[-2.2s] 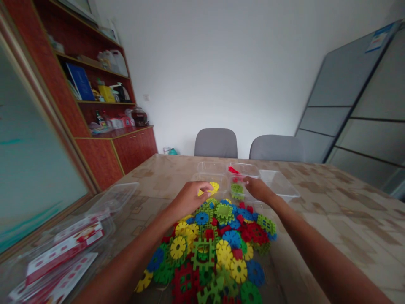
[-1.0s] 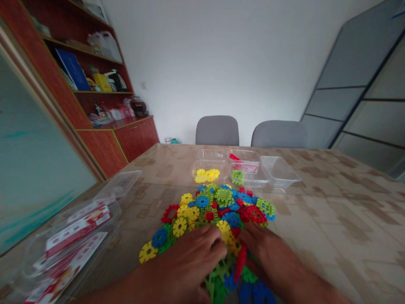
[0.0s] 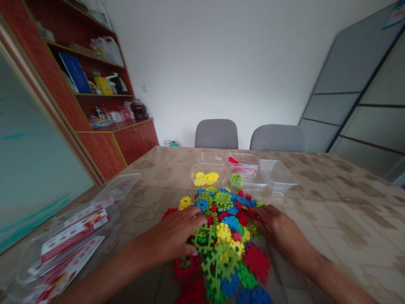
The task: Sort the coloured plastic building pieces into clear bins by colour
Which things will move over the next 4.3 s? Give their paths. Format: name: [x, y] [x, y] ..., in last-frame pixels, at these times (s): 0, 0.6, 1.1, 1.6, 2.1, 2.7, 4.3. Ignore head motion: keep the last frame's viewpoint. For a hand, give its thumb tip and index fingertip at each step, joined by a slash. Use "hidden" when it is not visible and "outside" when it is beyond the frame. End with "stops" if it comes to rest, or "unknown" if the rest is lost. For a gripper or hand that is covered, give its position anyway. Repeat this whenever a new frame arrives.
red toothed square piece: [191, 294] [191, 294] [191, 294] [197, 282] [202, 272] [195, 291] [195, 293]
left hand: [196, 252]/[209, 227] [197, 242]/[202, 230] [201, 247]/[213, 220] unknown
right hand: [258, 219]/[250, 216] [269, 255]/[250, 247] [265, 277]/[237, 244] [266, 278]/[239, 240] [266, 275]/[241, 244] [266, 276]/[240, 244] [266, 273]/[242, 239]

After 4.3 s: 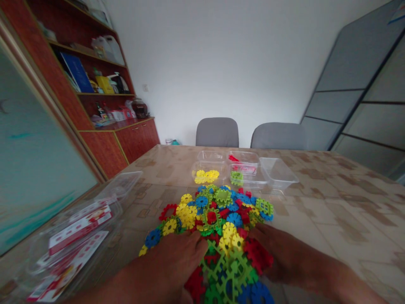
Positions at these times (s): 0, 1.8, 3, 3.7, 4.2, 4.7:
red toothed square piece: [258, 255] [256, 171] [249, 158] hidden hidden hidden
red toothed square piece: [196, 285] [204, 256] [237, 158] hidden hidden hidden
left hand: outside/[204, 257] [217, 287]/[216, 247] [232, 164]/[235, 158] [190, 200]/[196, 193] [189, 222]/[199, 212] [171, 230]/[174, 219]
right hand: [265, 267]/[241, 234] [255, 178]/[256, 173] [264, 169]/[261, 169] [260, 170]/[256, 171] [252, 211]/[247, 218] [247, 231]/[240, 227]

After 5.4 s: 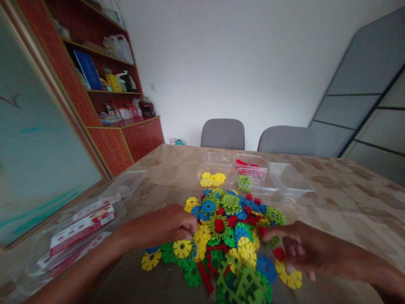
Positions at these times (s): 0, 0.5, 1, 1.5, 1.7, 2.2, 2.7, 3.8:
bunch of yellow flower-shaped pieces: hidden hidden hidden [199, 251] [198, 250] [194, 248] [195, 299] [206, 246]
bunch of yellow flower-shaped pieces: hidden hidden hidden [247, 251] [247, 251] [252, 256] [253, 248] [239, 264]
left hand: [192, 237]/[190, 242] [200, 221]/[205, 227] [187, 251]/[193, 239] [198, 247]/[194, 240] [200, 249]/[197, 239] [190, 246]/[202, 241] outside [207, 243]/[212, 245]
right hand: [283, 263]/[262, 244] [257, 242]/[244, 234] [257, 236]/[252, 236] [255, 231]/[241, 225] [253, 247]/[237, 231] [260, 261]/[249, 249] [256, 249]/[252, 246] [244, 275]/[228, 262]

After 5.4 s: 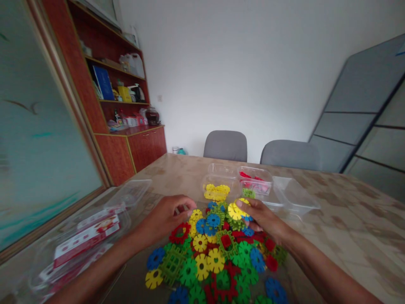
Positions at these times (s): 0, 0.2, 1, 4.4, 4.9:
bunch of yellow flower-shaped pieces: [239, 209] [234, 236] [252, 286] [250, 253] [228, 180]
left hand: [191, 211]/[195, 213] [192, 217]/[197, 218] [196, 226]/[201, 226] [184, 234]/[190, 231] [180, 234]/[184, 232]
right hand: [236, 202]/[242, 213] [230, 232]/[241, 239] [262, 281]/[256, 277] [251, 265]/[245, 249] [224, 178]/[223, 175]

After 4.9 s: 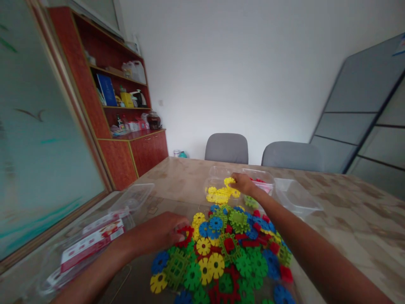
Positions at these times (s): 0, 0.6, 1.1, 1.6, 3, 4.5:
bunch of yellow flower-shaped pieces: [230, 183] [233, 195] stops
left hand: [184, 238]/[187, 236] [171, 266]/[182, 244] [202, 249]/[208, 241] outside/[232, 282] outside outside
right hand: [226, 181]/[225, 178] [270, 243]/[271, 251] [266, 257]/[265, 267] [244, 269]/[232, 247] [274, 274]/[263, 270] outside

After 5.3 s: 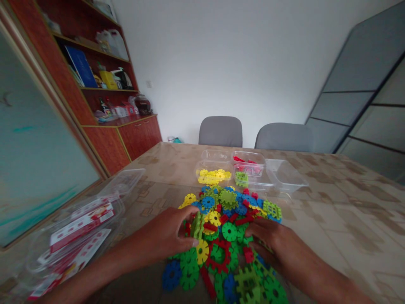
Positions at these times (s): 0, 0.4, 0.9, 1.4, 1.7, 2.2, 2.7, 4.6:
lime green lattice pieces: [197, 228] [200, 230] [203, 237] [202, 239] [207, 236] [204, 215] [210, 225] [206, 227]
left hand: [195, 240]/[200, 212] [196, 234]/[201, 207] [197, 249]/[208, 224] [195, 254]/[209, 227] [203, 253]/[212, 224] [195, 219]/[203, 195] [209, 240]/[216, 214] [206, 241]/[212, 216]
right hand: [250, 243]/[253, 252] [251, 245]/[253, 255] [252, 252]/[253, 262] [255, 249]/[252, 254] [257, 248]/[255, 254] [260, 242]/[256, 246] [269, 265]/[253, 238] [241, 280]/[237, 273]

